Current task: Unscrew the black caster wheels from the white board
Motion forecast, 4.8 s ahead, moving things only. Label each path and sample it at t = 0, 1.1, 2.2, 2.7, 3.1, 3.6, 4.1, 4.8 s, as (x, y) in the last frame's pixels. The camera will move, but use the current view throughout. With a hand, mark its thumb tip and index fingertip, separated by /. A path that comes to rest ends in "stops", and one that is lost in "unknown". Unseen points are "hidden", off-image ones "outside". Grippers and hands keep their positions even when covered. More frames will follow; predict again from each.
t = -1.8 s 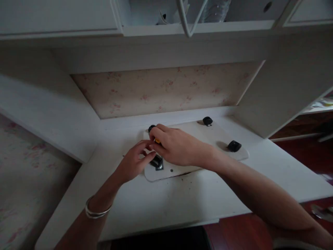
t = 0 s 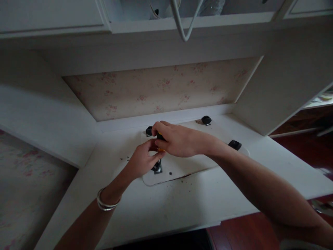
right hand: (158, 141)/(154, 138) (151, 141)/(164, 132) (150, 138)/(163, 133) (153, 138)/(161, 133) (150, 137)/(163, 132) (152, 139)/(162, 132) (151, 135)/(163, 131) (160, 143)/(158, 139)

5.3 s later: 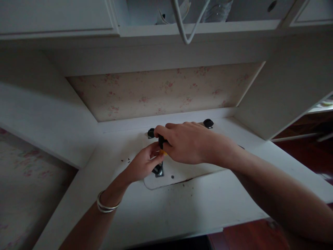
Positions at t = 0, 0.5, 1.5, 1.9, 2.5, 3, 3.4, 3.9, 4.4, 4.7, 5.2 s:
yellow and black screwdriver: (162, 147) (163, 145) (162, 145) (169, 144) (188, 146) (183, 146) (173, 147) (187, 155) (200, 175) (193, 176) hidden
small dark screw: hidden hidden hidden hidden hidden (148, 160) (139, 162) (131, 162) (125, 161) stops
left hand: (166, 155)/(167, 150) (166, 155)/(168, 152) (168, 157)/(166, 155) (160, 152)/(159, 143) (155, 167)/(156, 162) (148, 162)/(148, 160) (139, 164)/(141, 163) (123, 165)/(124, 166) (136, 173)/(138, 173) (153, 178)/(156, 179) (157, 173)/(159, 173)
right hand: (163, 141)/(160, 139) (163, 145)/(162, 137) (155, 144)/(163, 133) (168, 140)/(170, 133) (195, 141)/(197, 135) (193, 138)/(197, 135) (182, 139)/(186, 135) (197, 151)/(203, 147) (210, 174)/(214, 175) (203, 175)/(206, 176) unknown

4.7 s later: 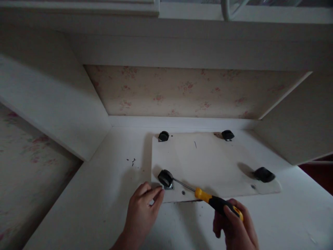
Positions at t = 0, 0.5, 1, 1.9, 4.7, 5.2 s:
yellow and black screwdriver: (211, 199) hidden hidden (102, 169) (164, 119) (164, 119)
black caster wheel: (166, 179) (168, 172) (136, 166) (109, 157) (105, 155) (105, 155)
left hand: (162, 191)/(165, 192) (168, 185)/(169, 185) (138, 175)/(140, 179) (106, 163)/(109, 166) (149, 191)/(156, 191) (151, 191)/(156, 196)

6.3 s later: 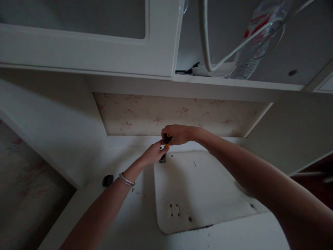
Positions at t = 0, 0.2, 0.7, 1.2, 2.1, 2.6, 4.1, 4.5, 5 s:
yellow and black screwdriver: (167, 140) (169, 141) (169, 141) (171, 143) (169, 141) (170, 142) (173, 149) (171, 147) (167, 149)
left hand: (168, 148)/(170, 144) (170, 147)/(170, 144) (172, 149)/(169, 146) (173, 149)/(171, 146) (172, 149)/(170, 145) (173, 149)/(170, 144) (155, 172)/(157, 174) (136, 183)/(138, 186) (135, 182)/(138, 181)
right hand: (168, 142)/(165, 141) (163, 130)/(169, 130) (165, 136)/(169, 131) (165, 135)/(170, 132) (163, 134)/(168, 129) (165, 136)/(167, 130) (177, 148)/(170, 141) (175, 146)/(169, 142) (172, 146)/(166, 143)

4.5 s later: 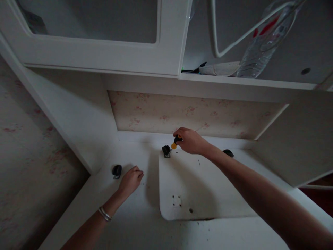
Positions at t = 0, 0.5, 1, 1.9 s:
yellow and black screwdriver: (176, 142) (172, 144) (172, 143) (165, 136)
left hand: (142, 174)/(144, 177) (141, 174)/(144, 173) (152, 160)/(155, 159) (169, 145)/(167, 142)
right hand: (179, 141)/(174, 138) (176, 141)/(171, 138) (176, 141)/(170, 139) (162, 134)/(170, 132)

